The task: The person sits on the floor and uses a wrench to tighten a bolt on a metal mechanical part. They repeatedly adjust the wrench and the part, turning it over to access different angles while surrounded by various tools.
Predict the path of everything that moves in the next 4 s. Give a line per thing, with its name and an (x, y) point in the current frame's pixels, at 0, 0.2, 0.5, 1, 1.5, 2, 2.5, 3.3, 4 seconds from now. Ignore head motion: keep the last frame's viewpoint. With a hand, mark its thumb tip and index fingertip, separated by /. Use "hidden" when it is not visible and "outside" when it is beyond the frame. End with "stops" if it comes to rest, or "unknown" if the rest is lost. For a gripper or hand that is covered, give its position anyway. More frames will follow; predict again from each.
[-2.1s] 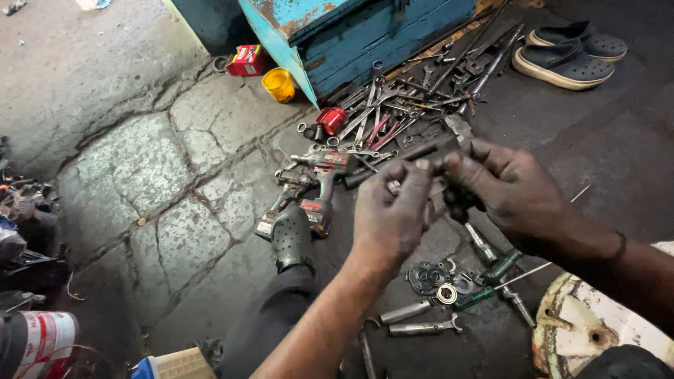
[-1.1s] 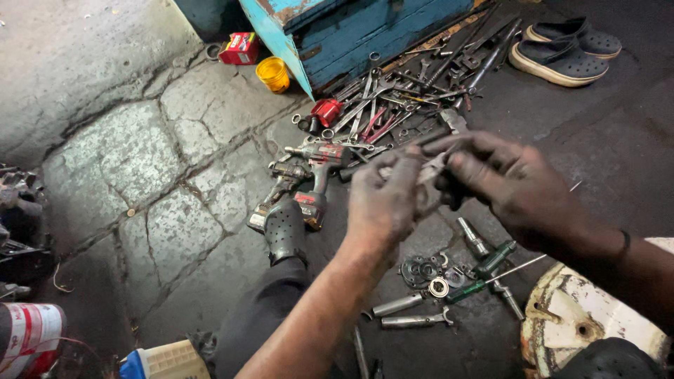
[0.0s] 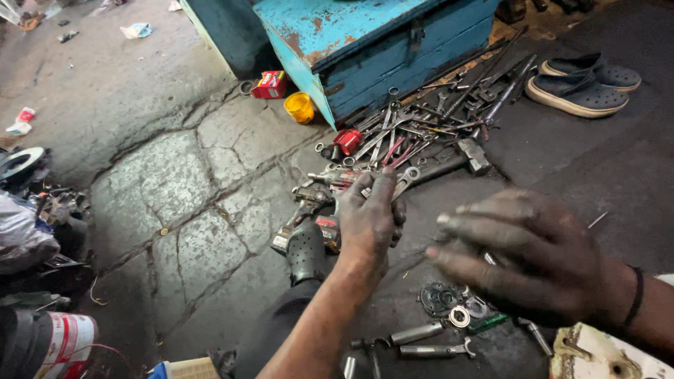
silver metal connecting rod: (399, 187) (398, 186) (399, 185) (387, 172) (420, 192) (426, 220) (431, 201) (420, 206) (421, 204)
small dark piece of sandpaper: hidden hidden hidden hidden (449, 177) (434, 204) (431, 197) (433, 180) (439, 176)
left hand: (388, 167)/(394, 186) (387, 166)/(393, 187) (387, 168)/(392, 184) (370, 170)/(389, 166) (396, 182)/(421, 186) (401, 184)/(435, 200) (394, 183)/(422, 192) (393, 183)/(421, 200) (388, 184)/(419, 195)
right hand: (456, 259)/(440, 237) (444, 281)/(433, 270) (460, 214)/(445, 193) (452, 264)/(388, 232) (465, 191)/(458, 185) (446, 206)/(445, 195) (443, 201)/(446, 191) (445, 196)/(450, 185) (448, 196)/(451, 184)

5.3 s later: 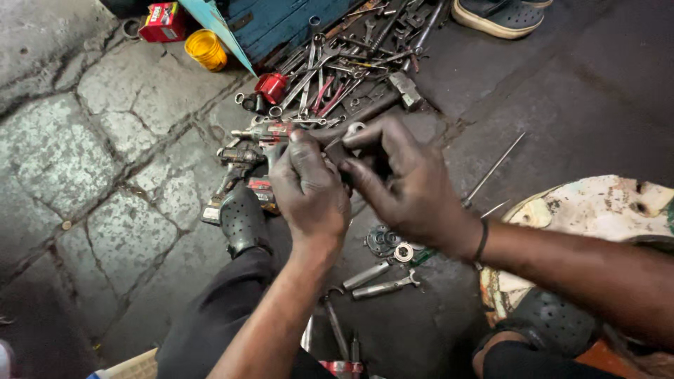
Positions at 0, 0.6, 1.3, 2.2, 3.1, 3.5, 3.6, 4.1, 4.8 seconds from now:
silver metal connecting rod: (340, 154) (343, 147) (358, 137) (350, 139) (280, 91) (300, 103) (307, 107) (332, 122) (354, 159)
small dark piece of sandpaper: (338, 153) (367, 127) (371, 106) (373, 111) (369, 90) (344, 108) (342, 113) (357, 117) (374, 141)
left hand: (294, 128)/(333, 152) (302, 122)/(350, 135) (324, 112)/(352, 121) (309, 117)/(349, 134) (255, 93)/(257, 79) outside outside (306, 105)/(335, 117) (336, 140)/(359, 141)
right hand: (346, 138)/(349, 127) (380, 137)/(368, 111) (379, 116)/(381, 104) (381, 113)/(389, 113) (376, 104)/(381, 101) (354, 126)/(363, 120) (347, 126)/(358, 117) (362, 126)/(370, 123) (383, 147)/(377, 127)

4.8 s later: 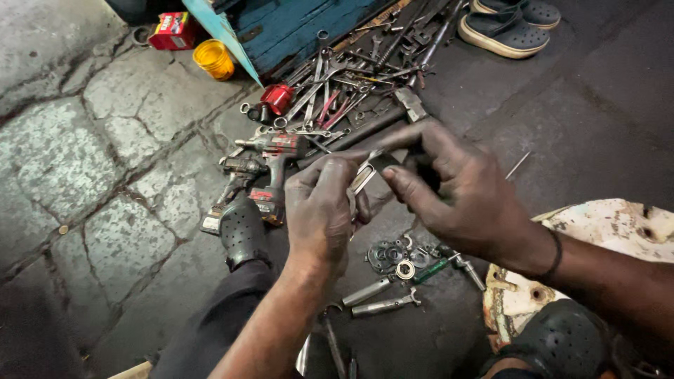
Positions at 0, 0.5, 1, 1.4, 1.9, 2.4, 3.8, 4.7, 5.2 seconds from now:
silver metal connecting rod: (361, 179) (363, 182) (352, 176) (361, 166) (347, 165) hidden (347, 184) (342, 184) (339, 184)
small dark piece of sandpaper: (383, 163) (379, 164) (371, 163) (368, 137) (363, 146) (362, 137) (376, 165) (347, 176) (337, 165)
left hand: (344, 160)/(368, 161) (348, 165)/(367, 168) (334, 158)/(354, 159) (334, 152)/(356, 157) (331, 149)/(356, 150) (334, 149)/(354, 160) (314, 138)/(348, 178) (300, 141)/(343, 168) (287, 145)/(330, 171)
right hand: (393, 169)/(387, 149) (384, 165)/(386, 154) (375, 169)/(375, 158) (379, 149)/(374, 139) (376, 153)/(373, 138) (368, 143)/(368, 132) (390, 172)/(387, 156) (359, 174)/(356, 164) (348, 164)/(338, 156)

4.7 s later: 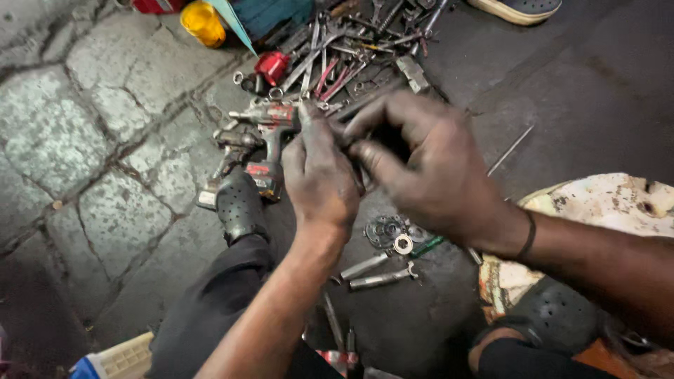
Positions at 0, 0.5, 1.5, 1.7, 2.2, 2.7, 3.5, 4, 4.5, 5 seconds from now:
silver metal connecting rod: (342, 152) (339, 152) hidden hidden (334, 142) (322, 133) (326, 135) (326, 137) (326, 139) (330, 133)
small dark piece of sandpaper: (348, 141) (338, 129) (325, 130) (319, 127) (326, 155) (342, 117) (330, 100) (325, 110) (329, 111) (333, 121)
left hand: (298, 106)/(343, 135) (285, 108)/(330, 138) (276, 108)/(319, 129) (270, 109)/(314, 137) (271, 113)/(313, 132) (256, 100)/(312, 127) (262, 101)/(309, 118) (274, 107)/(305, 113) (263, 110)/(309, 128) (263, 105)/(310, 126)
right hand: (361, 139)/(358, 128) (349, 128)/(339, 119) (339, 135)/(333, 129) (342, 138)/(334, 133) (333, 156)/(334, 141) (353, 134)/(358, 119) (347, 115)/(341, 111) (338, 115)/(331, 113) stops

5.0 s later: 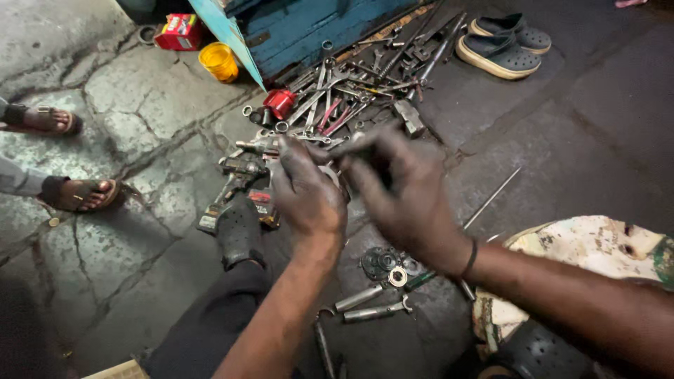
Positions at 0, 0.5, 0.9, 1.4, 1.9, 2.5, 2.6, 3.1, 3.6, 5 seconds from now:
silver metal connecting rod: (335, 168) (332, 164) (342, 176) (355, 182) (352, 177) (305, 159) (312, 171) (317, 177) (289, 152) (336, 162)
small dark piece of sandpaper: (340, 159) (396, 122) (365, 150) (366, 147) (366, 147) (332, 104) (330, 143) (323, 132) hidden (347, 141)
left hand: (277, 141)/(317, 161) (270, 139)/(316, 166) (285, 143)/(327, 173) (306, 150)/(339, 177) (307, 144)/(337, 167) (255, 133)/(290, 155) (263, 141)/(299, 168) (275, 152)/(302, 165) (248, 130)/(276, 147) (279, 121)/(320, 141)
right hand: (342, 157)/(340, 148) (406, 130)/(404, 120) (370, 165)/(358, 156) (371, 161)/(374, 170) (372, 162)/(363, 157) (337, 110)/(333, 120) (344, 154)/(327, 143) (327, 143)/(326, 161) (368, 2)/(358, 12) (351, 148)/(347, 154)

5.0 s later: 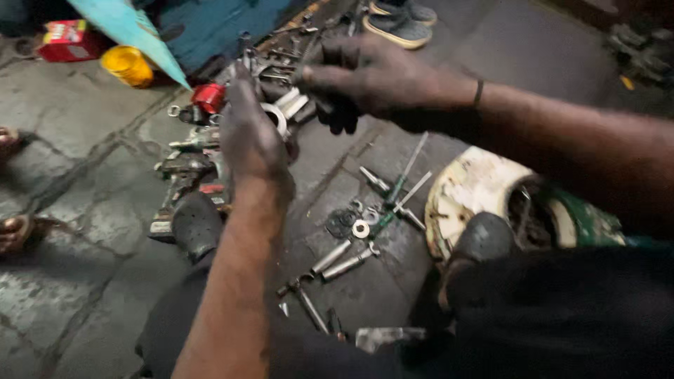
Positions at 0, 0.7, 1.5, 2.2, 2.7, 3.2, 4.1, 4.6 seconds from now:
silver metal connecting rod: (289, 106) (274, 97) (270, 127) (265, 117) (299, 123) (310, 127) (320, 141) (316, 139)
small dark piece of sandpaper: (299, 74) (360, 118) hidden hidden (308, 113) (334, 88) (326, 111) (322, 108)
left hand: (230, 75)/(271, 89) (220, 70)/(245, 73) (257, 132)/(259, 130) (274, 125)/(259, 101) (311, 136)/(281, 82) (320, 150)/(312, 136) (336, 162)/(324, 117) (334, 160)/(328, 124)
right hand: (304, 75)/(300, 89) (369, 126)/(361, 120) (328, 87)/(320, 93) (319, 84)/(311, 85) (316, 117)/(306, 109) (338, 90)/(323, 84) (331, 117)/(324, 113) (328, 114)/(322, 106)

